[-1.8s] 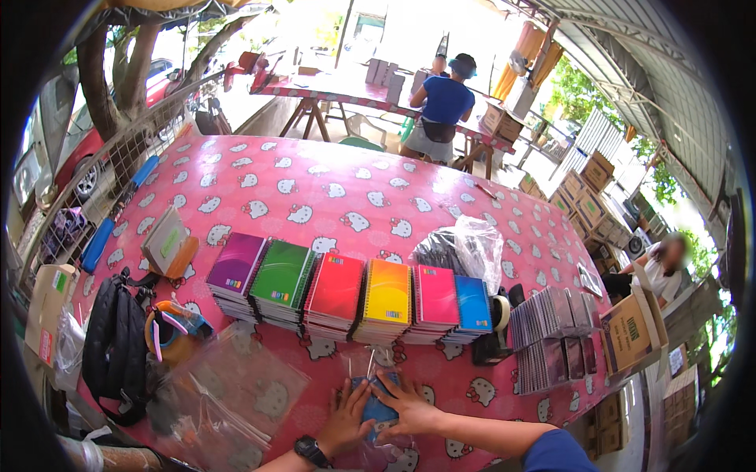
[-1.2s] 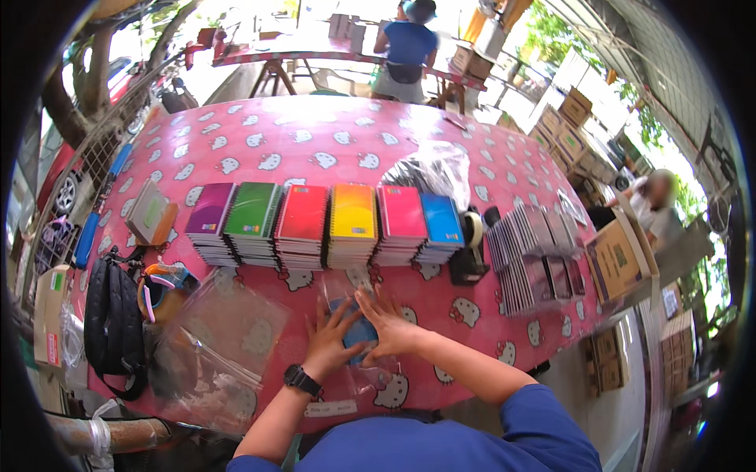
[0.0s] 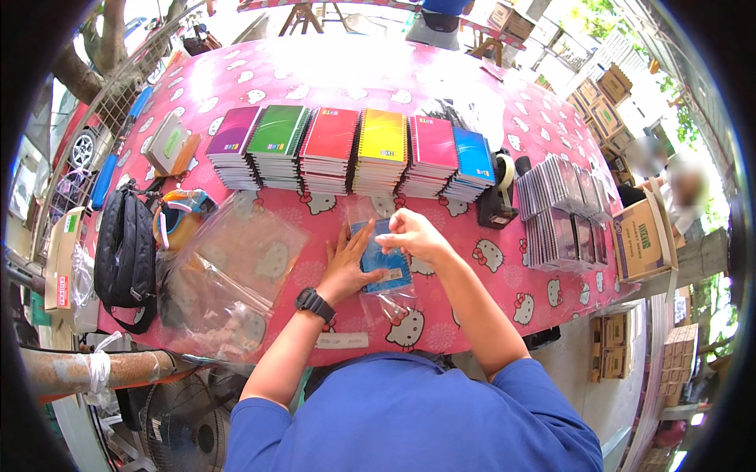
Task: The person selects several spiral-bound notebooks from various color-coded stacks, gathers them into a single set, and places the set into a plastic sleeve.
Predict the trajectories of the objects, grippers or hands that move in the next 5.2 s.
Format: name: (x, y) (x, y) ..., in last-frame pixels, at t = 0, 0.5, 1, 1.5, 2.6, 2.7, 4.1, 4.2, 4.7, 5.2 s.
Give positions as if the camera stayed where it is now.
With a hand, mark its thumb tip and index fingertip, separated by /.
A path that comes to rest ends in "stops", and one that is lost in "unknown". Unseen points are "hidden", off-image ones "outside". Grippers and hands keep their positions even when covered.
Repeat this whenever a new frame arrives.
left hand: (385, 276)/(374, 225) (359, 286)/(346, 245) (390, 286)/(373, 241) (362, 233)/(359, 202) (349, 316)/(370, 276) (352, 316)/(377, 276) (369, 324)/(394, 278) (367, 325)/(391, 279) (372, 308)/(376, 261) (381, 289)/(366, 246)
right hand: (380, 242)/(394, 233) (420, 278)/(414, 254) (392, 285)/(406, 231) (435, 226)/(429, 208) (418, 304)/(382, 289) (416, 305)/(380, 292) (464, 226)/(464, 226) (426, 230)/(428, 232) (413, 250)/(421, 240) (391, 248)/(388, 239)

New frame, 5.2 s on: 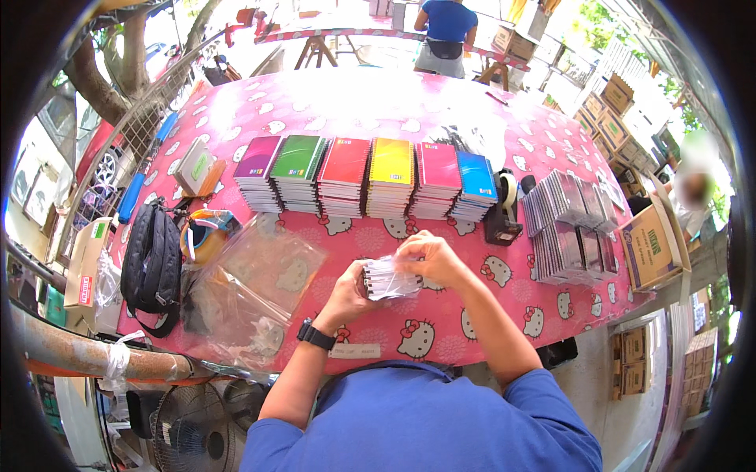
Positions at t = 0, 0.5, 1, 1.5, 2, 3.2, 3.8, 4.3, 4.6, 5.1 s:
plastic-wrapped notebook bundle: (390, 278) (393, 280) (390, 280) (387, 283) (392, 283) (427, 276) (395, 302) (386, 288) (383, 287) (400, 287)
left hand: (392, 301)/(379, 262) (390, 300)/(390, 279) (382, 276)/(363, 244) (404, 321)/(400, 283) (405, 321)/(403, 284) (413, 296)/(414, 239) (393, 319)/(364, 253) (377, 306)/(352, 244) (391, 312)/(365, 260) (378, 316)/(361, 278)
right hand: (400, 262)/(398, 254) (405, 311)/(396, 270) (392, 279)/(403, 269) (467, 223)/(471, 217) (514, 232)/(512, 236) (440, 296)/(441, 294) (409, 329)/(413, 273) (395, 315)/(399, 275) (393, 311)/(399, 263) (447, 293)/(437, 280)

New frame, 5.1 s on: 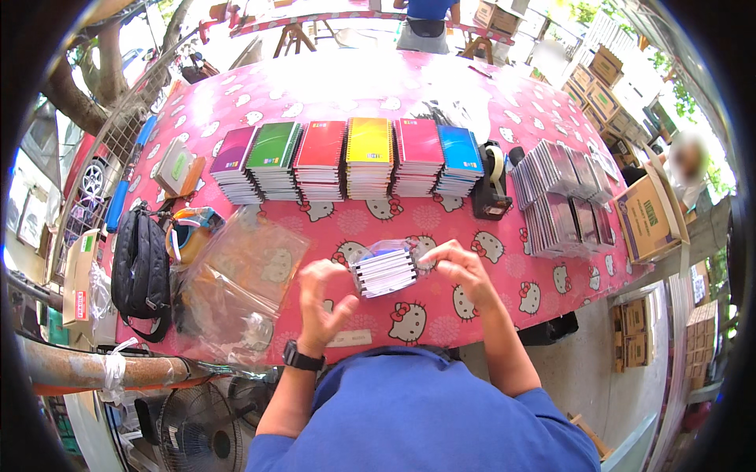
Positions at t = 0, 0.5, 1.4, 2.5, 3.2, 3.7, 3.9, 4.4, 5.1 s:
left hand: (363, 302)/(343, 264) (367, 319)/(380, 280) (375, 313)/(393, 277) (381, 308)/(389, 274) (376, 260)/(362, 226) (365, 259)/(360, 233) (379, 305)/(371, 254) (369, 280)/(372, 274) (367, 272)/(340, 228)
right hand: (435, 273)/(423, 260) (428, 305)/(393, 294) (502, 191)/(505, 192) (428, 277)/(430, 253) (385, 248)/(384, 240) (379, 257)/(370, 248) (392, 287)/(381, 268) (385, 286)/(386, 279) (377, 271)/(387, 260)

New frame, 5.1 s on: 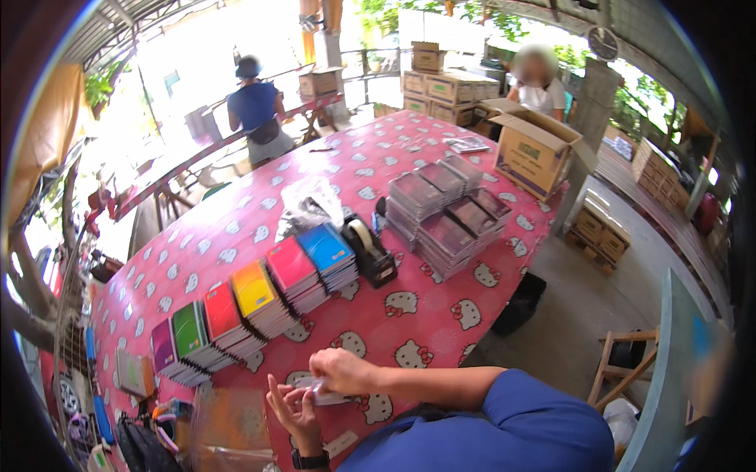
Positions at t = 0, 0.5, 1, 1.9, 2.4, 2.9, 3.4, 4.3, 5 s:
plastic-wrapped notebook bundle: (321, 391) (325, 390) (324, 392) (333, 391) (318, 393) (455, 231) (485, 193) (478, 202) (478, 202)
left hand: (309, 394)/(266, 375) (355, 415)/(326, 391) (361, 416)/(331, 390) (358, 409)/(336, 374) (330, 405)/(319, 367) (321, 368)/(292, 344) (238, 423)/(227, 418) (249, 423)/(248, 430) (234, 429)/(239, 431)
right hand: (317, 388)/(318, 375) (324, 368)/(320, 364) (376, 247)/(380, 248) (325, 383)/(327, 363) (329, 371)/(337, 362) (449, 259)/(465, 226) (488, 203)/(487, 183) (356, 387)/(350, 387) (265, 425)/(253, 424)

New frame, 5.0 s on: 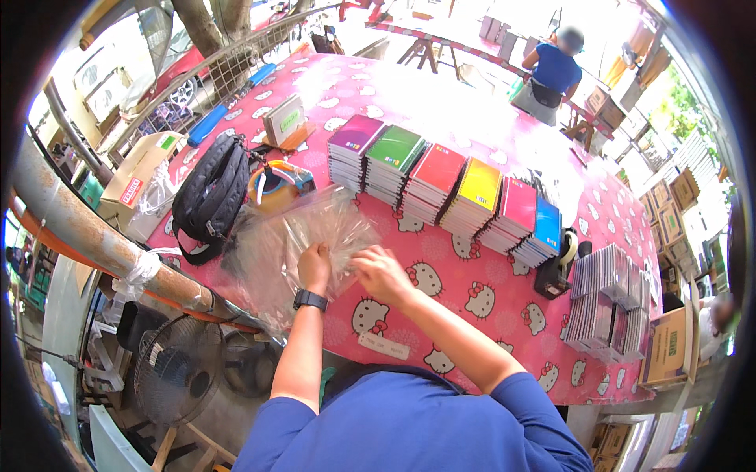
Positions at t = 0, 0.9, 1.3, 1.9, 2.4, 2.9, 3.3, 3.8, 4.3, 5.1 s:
clear plastic sleeve: (310, 242) (437, 213) (462, 269) (437, 304) (434, 305) (429, 295) (424, 301) stops
pair of purple spiral notebooks: (354, 132) (354, 132) (354, 132) (354, 132) (354, 132) (354, 132) (354, 132) (354, 135) (349, 136) (434, 288)
left hand: (323, 243)/(322, 248) (400, 251)/(395, 252) (420, 282)/(424, 289) (467, 302)/(473, 276) (406, 326)/(417, 297) (424, 319)/(432, 289) (439, 303)/(445, 284) (433, 302)/(438, 286) (427, 299)/(431, 284) (412, 275)/(423, 267)
right hand: (360, 271)/(353, 260) (485, 238)/(468, 238) (576, 301)/(555, 280) (415, 314)/(425, 283) (446, 336)/(458, 311) (467, 290)/(482, 267) (461, 287)/(469, 266) (350, 157)/(353, 150) (352, 158)/(352, 153) (446, 266)/(453, 270)

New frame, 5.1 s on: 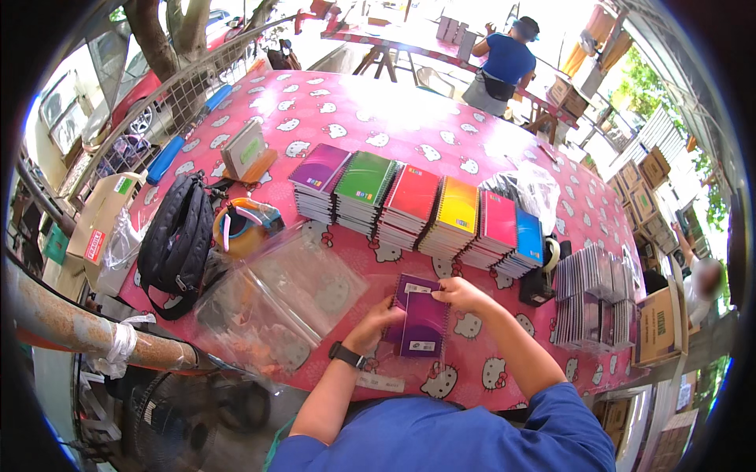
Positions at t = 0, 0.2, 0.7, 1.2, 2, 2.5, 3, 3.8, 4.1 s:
pair of purple spiral notebooks: (419, 316) (410, 316) (411, 320) (412, 319) (410, 318) (410, 318) (406, 343) stops
pair of green spiral notebooks: (364, 178) (364, 178) (355, 178) (356, 179) (334, 201) (371, 211) (416, 314) (409, 314) (414, 320)
red spiral notebook: (412, 192) (412, 192) (412, 192) (412, 192) (412, 192) (412, 192) (412, 192) (417, 227) (434, 281)
left hand: (396, 306)/(405, 294) (405, 319)/(401, 305) (402, 317)/(390, 298) (402, 316)/(391, 300) (400, 316)/(389, 300) (399, 312)/(390, 300) (401, 311)/(393, 302) (406, 315)/(398, 299) (399, 307)/(392, 295)
right hand: (429, 292)/(436, 294) (393, 235)/(400, 222) (363, 201)/(362, 196) (365, 199)/(363, 190) (359, 207)/(351, 192) (394, 208)/(395, 202) (423, 295)/(429, 285) (454, 223)/(452, 205) (457, 292)/(460, 267)

